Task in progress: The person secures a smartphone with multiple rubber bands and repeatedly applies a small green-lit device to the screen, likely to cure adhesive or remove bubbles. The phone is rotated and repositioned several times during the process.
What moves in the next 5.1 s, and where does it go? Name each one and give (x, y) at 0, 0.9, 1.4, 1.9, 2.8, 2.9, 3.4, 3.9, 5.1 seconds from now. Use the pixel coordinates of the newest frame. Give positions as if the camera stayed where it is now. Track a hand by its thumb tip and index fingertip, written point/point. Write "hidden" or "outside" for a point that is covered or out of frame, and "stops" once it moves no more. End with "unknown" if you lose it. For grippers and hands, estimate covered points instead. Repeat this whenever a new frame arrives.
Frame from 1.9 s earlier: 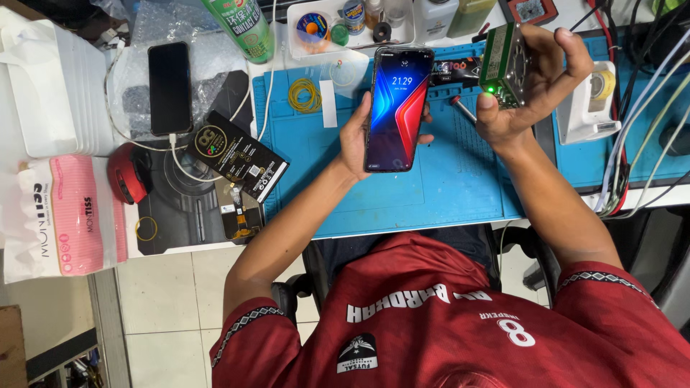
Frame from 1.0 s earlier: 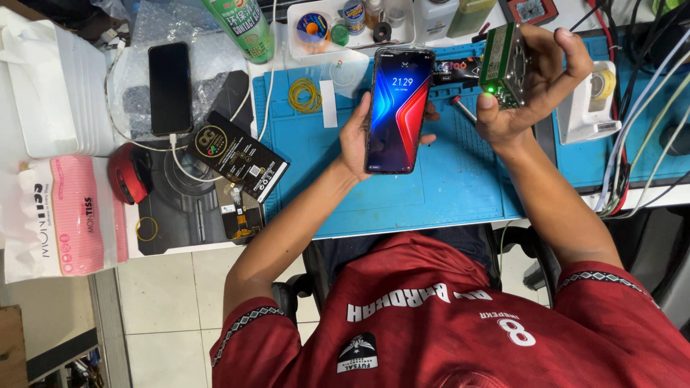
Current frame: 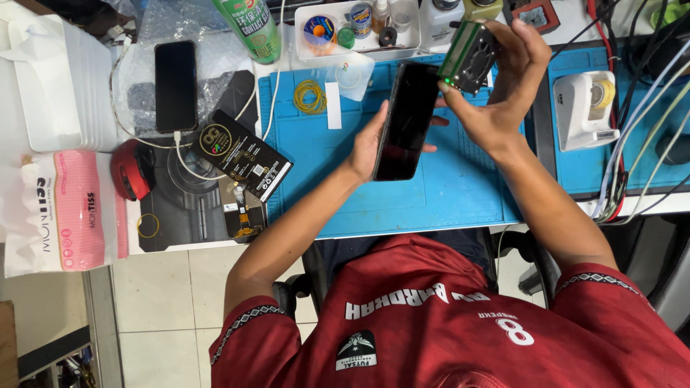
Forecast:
black smartphone with colorful lock screen: (406, 122) (401, 132) (395, 130) (386, 102) (399, 119) (401, 120) (403, 125) (408, 120) (371, 158)
small green-lit UV lamp with fan: (468, 58) (459, 91) (444, 102) (424, 130) (424, 99) (443, 77) (425, 102) (413, 133) (438, 134)
left hand: (381, 106)/(423, 99) (391, 100)/(430, 114) (381, 105)/(420, 105) (358, 88)/(406, 76) (380, 102)/(413, 100) (382, 107)/(416, 106) (385, 107)/(422, 114) (383, 105)/(408, 107) (368, 160)/(351, 134)
right hand: (436, 88)/(509, 32) (433, 115)/(506, 51) (422, 132)/(486, 70) (415, 155)/(434, 91) (409, 127)/(442, 70) (421, 96)/(467, 47) (411, 129)/(443, 74) (405, 162)/(430, 105) (427, 165)/(424, 97)

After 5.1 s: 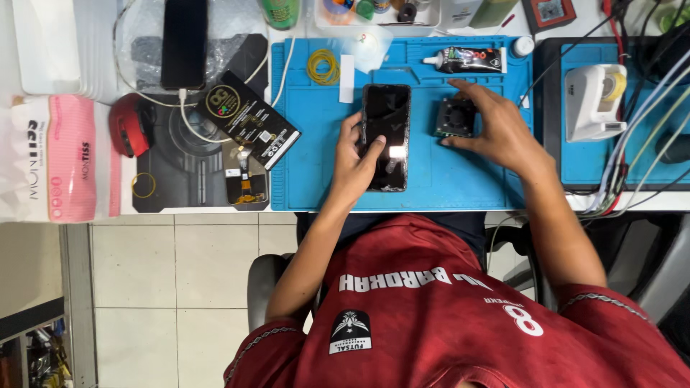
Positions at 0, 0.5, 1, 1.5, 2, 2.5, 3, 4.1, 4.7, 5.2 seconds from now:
black smartphone with colorful lock screen: (385, 137) (352, 147) (352, 140) (397, 126) (411, 129) (399, 130) (390, 129) (432, 108) (420, 99) (406, 117)
yellow rubber band: hidden hidden (329, 58) (440, 16) (491, 72) (452, 76) (419, 80) (441, 64) (429, 97) (423, 97)
left hand: (382, 139)/(367, 112) (353, 155)/(329, 123) (354, 143)/(332, 112) (394, 128)/(389, 86) (415, 132)/(418, 86) (398, 121)/(391, 99) (389, 129)/(380, 84) (424, 102)/(405, 72) (413, 124)/(419, 83) (405, 115)/(411, 58)
right hand: (443, 147)/(449, 77) (340, 72)/(327, 57) (335, 49)/(328, 44) outside (494, 65)/outside (436, 71)/(404, 21) (425, 98)/outside (553, 64)/(582, 7) (441, 69)/(435, 59) (449, 101)/(459, 58)

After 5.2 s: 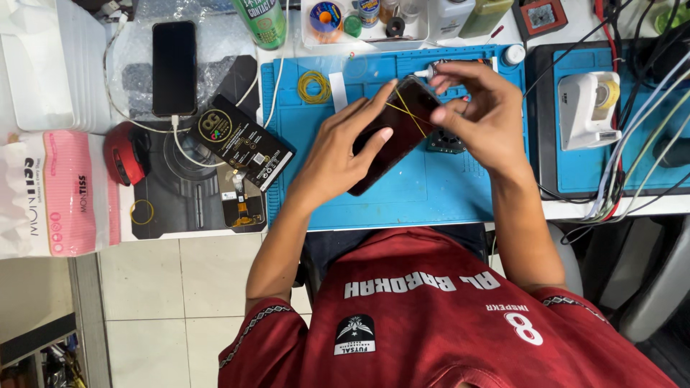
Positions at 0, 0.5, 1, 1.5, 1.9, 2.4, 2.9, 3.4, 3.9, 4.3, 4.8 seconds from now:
black smartphone with colorful lock screen: (392, 134) (394, 140) (385, 144) (379, 147) (378, 153) (379, 164) (377, 157) (380, 154) (382, 150) (372, 154) (372, 154)
yellow rubber band: (409, 112) (414, 112) (405, 110) (393, 112) (395, 119) (388, 132) (391, 131) (409, 139) (410, 144) stops
left hand: (390, 132)/(393, 77) (391, 131)/(385, 85) (386, 131)/(382, 85) (375, 132)/(370, 104) (377, 140)/(373, 98) (376, 153)/(370, 125) (381, 145)/(375, 117) (384, 151)/(388, 123) (394, 175)/(374, 126) (236, 51)/(192, 32) (216, 57)/(119, 14)
right hand: (434, 116)/(443, 72) (448, 115)/(447, 93) (444, 104)/(444, 56) (416, 123)/(425, 55) (424, 125)/(416, 60) (313, 84)/(302, 70) (313, 93)/(303, 79) (318, 75)/(305, 49) (308, 88)/(299, 79) (307, 90)/(289, 71) (313, 91)/(289, 69)

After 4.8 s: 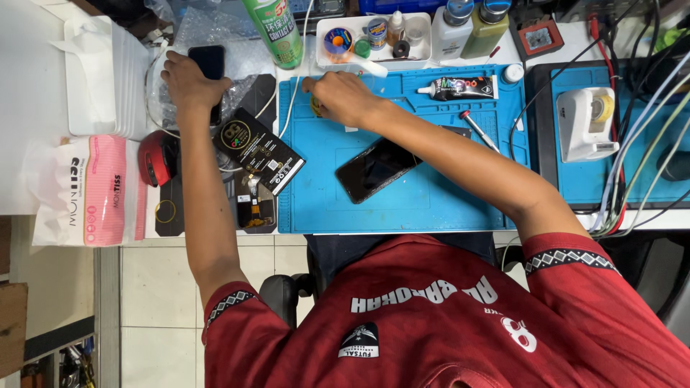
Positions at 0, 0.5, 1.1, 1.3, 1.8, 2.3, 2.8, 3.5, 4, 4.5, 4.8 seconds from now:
black smartphone with colorful lock screen: (379, 166) (379, 166) (379, 166) (379, 166) (379, 166) (379, 166) (389, 163) (390, 147) (378, 100) (420, 111) (414, 117)
black phone with white charging cable: (205, 82) (204, 80) (199, 60) (200, 59) (199, 65) (211, 84) stops
yellow rubber band: (413, 157) (413, 157) (413, 157) (413, 157) (413, 157) (413, 157) (417, 150) (401, 111) (381, 63) (431, 92) (440, 111)
yellow rubber band: hidden hidden hidden (317, 100) (339, 60) (431, 44) (427, 110) (391, 140) (395, 112) (427, 121) (432, 128)
left hand: (241, 73)/(162, 36) (243, 77)/(129, 20) (232, 82)/(125, 24) (233, 81)/(125, 25) (233, 75)/(124, 8) (268, 66)/(209, 41) (390, 175)/(377, 135) (387, 163)/(383, 141) (375, 107)/(363, 92) (409, 126)/(384, 98) (407, 148)/(409, 111)
right hand: (326, 106)/(306, 86) (324, 105)/(305, 85) (327, 102)/(308, 79) (325, 97)/(306, 77) (331, 51)/(329, 37) (441, 43)/outside (421, 131)/(435, 33) (422, 175)/(395, 59) (512, 133)/(559, 36) (450, 117)/(567, 18) (438, 104)/(443, 87)

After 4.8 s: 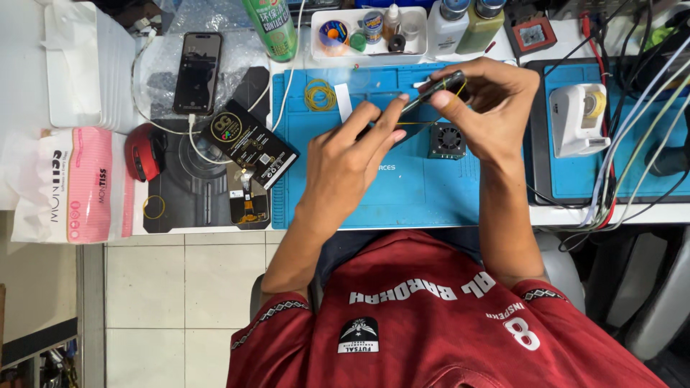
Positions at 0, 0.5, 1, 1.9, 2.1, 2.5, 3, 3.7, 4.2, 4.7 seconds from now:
black smartphone with colorful lock screen: (410, 106) (409, 115) (427, 153) (417, 132) (418, 131) (425, 129) (428, 137) (426, 141) (430, 134) (422, 131)
yellow rubber band: (442, 92) (453, 121) (462, 144) (451, 111) (449, 111) (454, 112) (462, 129) (462, 136) (466, 125) (460, 123)
yellow rubber band: (429, 116) (417, 125) (430, 152) (417, 131) (416, 131) (421, 132) (425, 138) (430, 142) (435, 131) (426, 130)
left hand: (404, 136)/(406, 98) (398, 142)/(410, 106) (424, 160)/(424, 120) (428, 171)/(410, 100) (425, 169)/(401, 96) (430, 176)/(408, 110) (420, 178)/(418, 106) (416, 179)/(422, 108) (421, 169)/(415, 104) (412, 163)/(417, 95)
right hand: (435, 91)/(439, 74) (427, 90)/(422, 91) (439, 118)/(430, 124) (442, 155)/(451, 74) (442, 156)/(452, 74) (446, 157)/(459, 54) (447, 173)/(436, 78) (452, 177)/(438, 81) (455, 167)/(462, 62) (455, 172)/(463, 64)

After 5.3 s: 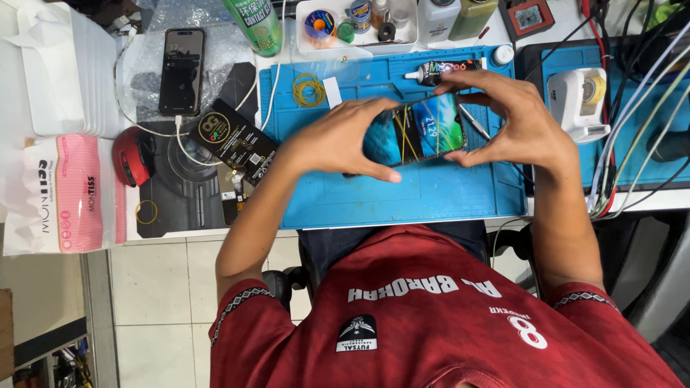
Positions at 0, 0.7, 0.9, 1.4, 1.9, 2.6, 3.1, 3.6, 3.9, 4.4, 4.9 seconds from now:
black smartphone with colorful lock screen: (405, 133) (261, 65) (253, 58) (267, 61) (343, 101) (408, 133) (417, 136) (418, 140) (419, 135) (397, 88) (416, 106)
yellow rubber band: (440, 124) (243, 25) (230, 13) (239, 15) (341, 59) (371, 126) (372, 136) (371, 135) (371, 134) (371, 133) (409, 159)
yellow rubber band: (405, 133) (256, 56) (252, 50) (266, 55) (342, 92) (404, 134) (407, 137) (405, 144) (398, 132) (388, 114) (417, 131)
yellow rubber band: hidden hidden hidden hidden (374, 41) (456, 110) (453, 114) (439, 134) (438, 138) (412, 100) (420, 90)
left hand: (394, 181)/(395, 107) (212, 80)/(262, 54) (198, 78)/(250, 34) (236, 73)/(275, 37) (306, 93)/(359, 80) (395, 181)/(393, 94) (394, 161)/(397, 107) (419, 142)/(421, 109) (429, 135)/(427, 101) (383, 83)/(376, 60) (398, 107)/(390, 91)
right hand: (453, 160)/(446, 74) (346, 114)/(334, 102) (316, 97)/(310, 89) (312, 99)/(303, 89) (372, 49)/(368, 15) (449, 116)/(488, 100) (450, 124)/(473, 104) (438, 151)/(440, 78) (445, 148)/(437, 66) (446, 122)/(486, 46) (504, 105)/(567, 38)

